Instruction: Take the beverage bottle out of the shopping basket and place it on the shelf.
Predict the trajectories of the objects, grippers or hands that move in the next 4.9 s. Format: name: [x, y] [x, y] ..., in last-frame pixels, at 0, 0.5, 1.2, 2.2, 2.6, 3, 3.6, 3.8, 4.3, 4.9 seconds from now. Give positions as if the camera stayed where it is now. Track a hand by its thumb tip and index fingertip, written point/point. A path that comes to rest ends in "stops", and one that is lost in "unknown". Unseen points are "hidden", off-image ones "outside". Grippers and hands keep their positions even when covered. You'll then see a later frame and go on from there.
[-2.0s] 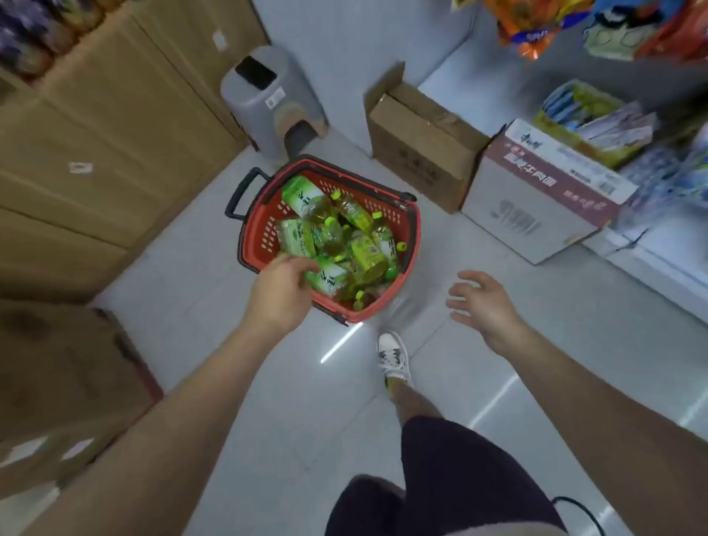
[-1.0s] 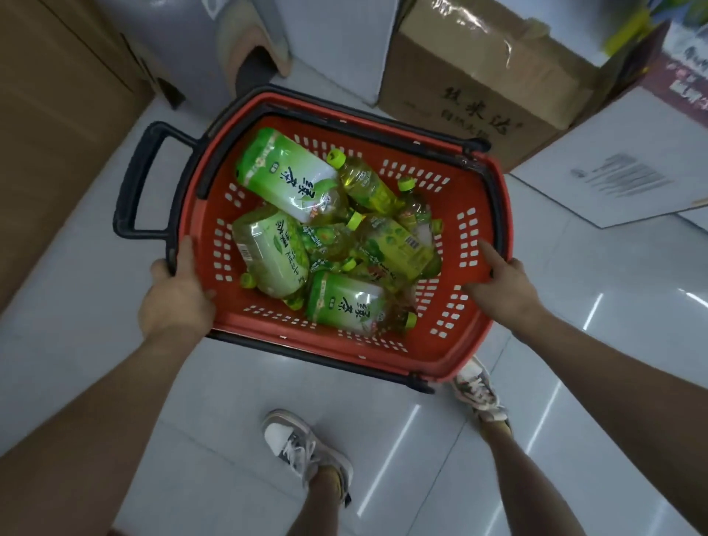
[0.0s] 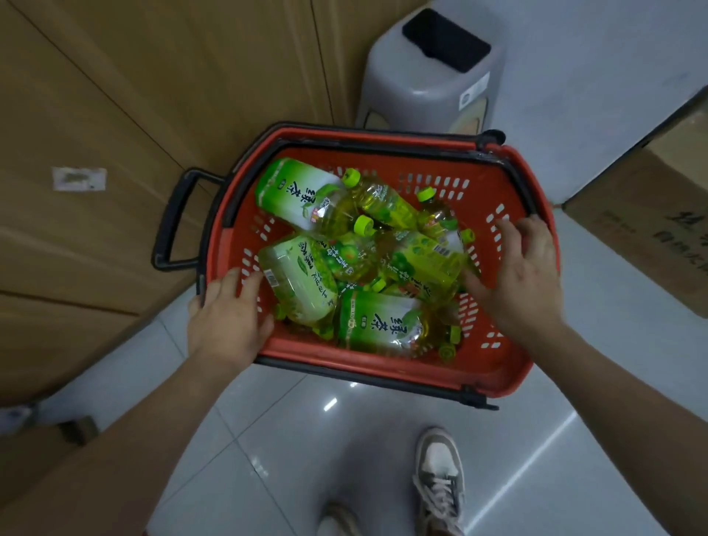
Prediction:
red shopping basket: [376, 265] [336, 327] stops
large green tea bottle with green and white label: [306, 198] [306, 199] [279, 225] [376, 243] [305, 243] outside outside outside outside outside
large pale green grape tea bottle: [300, 279] [300, 279] [300, 279] [306, 273] [187, 244] outside outside outside outside outside
left hand: [270, 314]/[254, 272] [294, 232]/[305, 171] [303, 242]/[249, 190] [327, 276]/[299, 212] [164, 266]/[106, 198] outside outside outside outside outside
right hand: [464, 268]/[500, 223] [312, 225]/[341, 176] [249, 213]/[273, 137] [357, 231]/[378, 172] [266, 236]/[282, 151] outside outside outside outside outside

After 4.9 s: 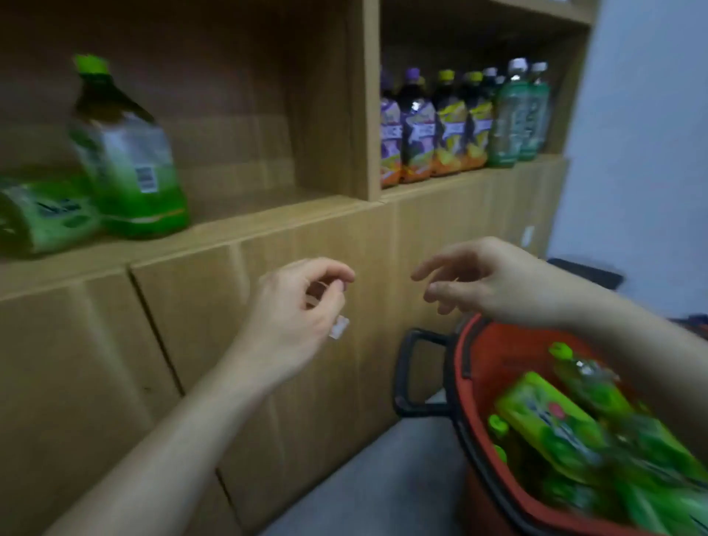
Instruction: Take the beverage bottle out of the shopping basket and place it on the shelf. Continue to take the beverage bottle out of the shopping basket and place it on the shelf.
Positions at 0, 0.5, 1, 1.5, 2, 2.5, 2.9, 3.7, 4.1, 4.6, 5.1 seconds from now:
large green plum tea bottle: [550, 422] [553, 430] [552, 383] [579, 375] [563, 374] [554, 353] [497, 300] [40, 146] [30, 185] stops
slim green plum tea bottle: [590, 381] [590, 381] [590, 381] [590, 381] [590, 381] [621, 366] [617, 286] [214, 108] [167, 144] [178, 139] [172, 137]
left hand: [340, 283]/[361, 281] [581, 389]/[585, 383] [610, 409]/[552, 337] [639, 386]/[571, 358] [619, 396]/[581, 371] [608, 359]/[570, 349] [554, 308]/[521, 304] [54, 139]/[4, 139] [50, 202]/outside [173, 181]/[153, 111] [199, 191]/[199, 144]
right hand: [424, 292]/[410, 288] [572, 412]/[567, 376] [597, 421]/[552, 339] [652, 331]/[639, 319] [610, 352]/[617, 340] [593, 353]/[615, 326] [633, 211]/[596, 235] outside/[226, 26] [115, 129]/[184, 96] [192, 190]/[210, 169] [212, 205]/[230, 175]

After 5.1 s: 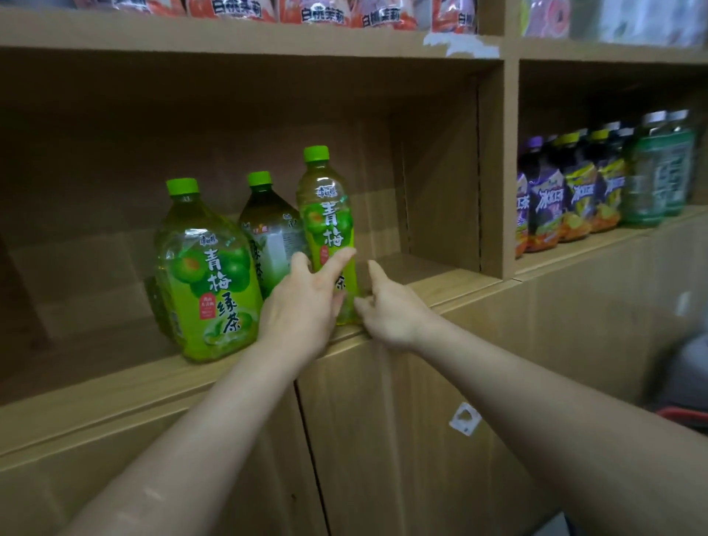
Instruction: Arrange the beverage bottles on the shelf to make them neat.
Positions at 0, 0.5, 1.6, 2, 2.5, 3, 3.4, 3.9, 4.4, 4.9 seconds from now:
large green plum tea bottle: outside outside outside outside outside [537, 282] [306, 261] [285, 275] [293, 267] [282, 267]
slim green tea bottle with green and white label: hidden outside outside outside outside outside [437, 205] [377, 237] stops
left hand: [349, 285]/[350, 240] outside outside outside outside [551, 321]/[542, 217] [265, 242]/[335, 160] [289, 275]/[337, 213] [329, 273]/[257, 197] [208, 259]/[133, 213]
right hand: [354, 295]/[366, 261] outside outside outside outside [676, 282]/[656, 253] [401, 171]/[423, 158] [347, 261]/[378, 224] [364, 259]/[397, 227] [237, 324]/[297, 208]

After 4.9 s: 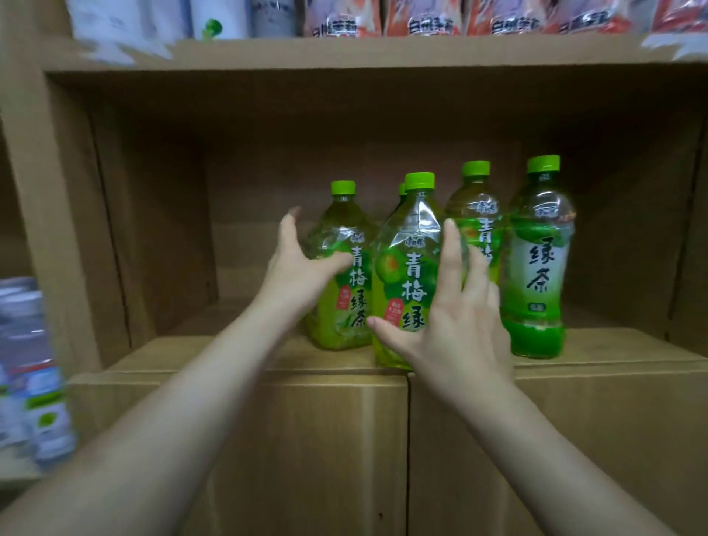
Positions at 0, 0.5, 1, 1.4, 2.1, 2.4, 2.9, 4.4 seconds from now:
large green tea bottle with green and white label: [399, 204] [399, 204] [399, 204] [399, 204] [399, 204] [399, 204] [399, 204] [425, 259]
large green plum tea bottle: [342, 273] [281, 273] [219, 266] stops
slim green plum tea bottle: [477, 232] [477, 232] [477, 232] [473, 256] [512, 250] [493, 241] [488, 238] [523, 202]
large green plum tea bottle: [414, 276] [351, 274] [285, 283] stops
slim green tea bottle with green and white label: [538, 260] [538, 260] [538, 260] [540, 259] [572, 250] [538, 242] [527, 237] [547, 232]
left hand: [352, 254]/[302, 205] [301, 267]/[258, 213] [279, 218]/[292, 164] [495, 311]/[453, 273] [538, 285]/[493, 262] [510, 270]/[480, 254] [496, 269]/[474, 257] [418, 214]/[398, 177]
right hand: [367, 320]/[451, 218] [309, 313]/[392, 212] [356, 269]/[419, 183] [501, 293]/[589, 234] [548, 292]/[579, 258] [525, 265]/[561, 234] [521, 263]/[539, 243] [435, 242]/[440, 203]

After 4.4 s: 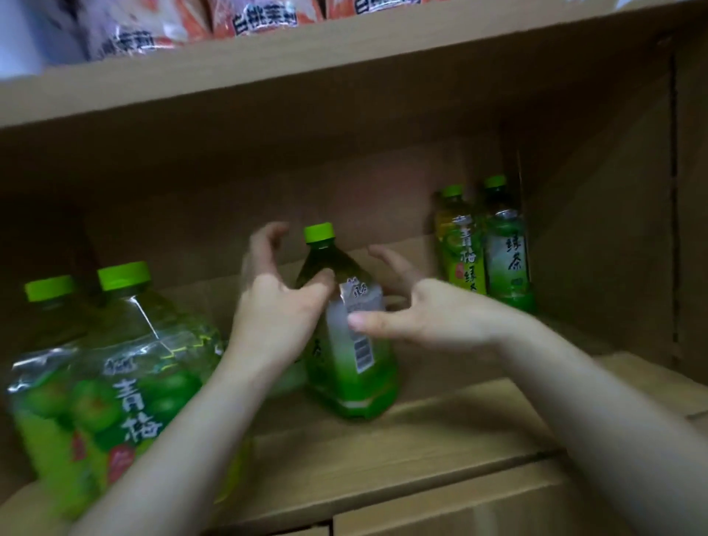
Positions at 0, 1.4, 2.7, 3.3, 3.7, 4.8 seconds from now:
large green tea bottle with green and white label: [346, 329] [441, 297] [441, 311] stops
large pale green grape tea bottle: [285, 376] [360, 324] [334, 316] stops
large green plum tea bottle: [58, 398] [58, 398] [58, 398] [58, 398] [86, 398] [161, 364]
large green plum tea bottle: [155, 392] [155, 392] [155, 392] [208, 375] [277, 347] [272, 338]
left hand: [329, 269]/[296, 224] [384, 281]/[327, 248] [250, 346]/[224, 272] [170, 445]/[119, 355] [117, 435]/[32, 383] [234, 404]/[113, 312]
right hand: [342, 319]/[362, 243] [445, 292]/[457, 228] [419, 271]/[468, 232] [113, 475]/[225, 305] [192, 405]/[289, 286] [243, 400]/[296, 290]

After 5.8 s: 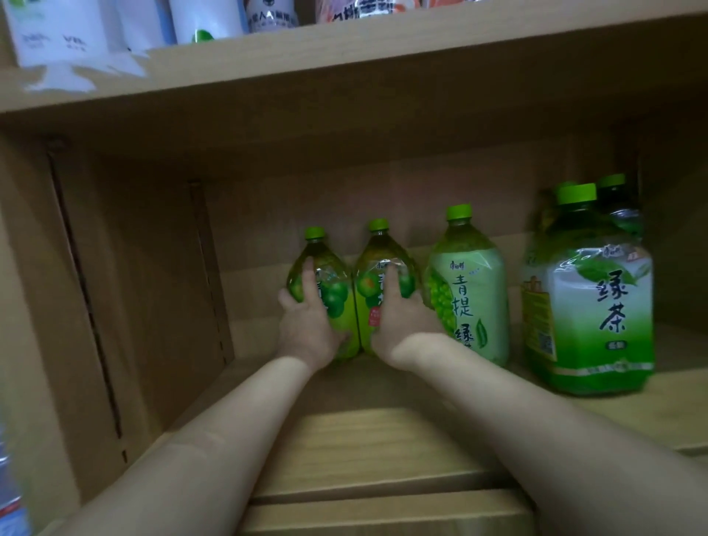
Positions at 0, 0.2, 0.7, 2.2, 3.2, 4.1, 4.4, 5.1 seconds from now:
large green tea bottle with green and white label: [587, 296] [587, 296] [582, 301] [210, 314] [232, 324] [227, 323] [239, 318] [243, 309]
large pale green grape tea bottle: [467, 290] [467, 290] [467, 290] [467, 290] [466, 284] [488, 279] stops
large green plum tea bottle: [322, 296] [321, 292] [319, 301] [319, 301] [332, 298] [358, 287] stops
large green plum tea bottle: [386, 290] [401, 290] stops
left hand: [352, 332]/[309, 256] [352, 314]/[330, 244] [569, 346]/[532, 253] [253, 347]/[269, 275] [373, 318]/[318, 251] [257, 342]/[239, 248] [259, 342]/[253, 259] [266, 311]/[251, 261]
right hand: [376, 334]/[390, 260] [439, 255]/[430, 208] [536, 265]/[611, 208] [363, 312]/[372, 254] [460, 299]/[484, 234] [303, 324]/[297, 251] [257, 349]/[258, 278] [286, 304]/[293, 263]

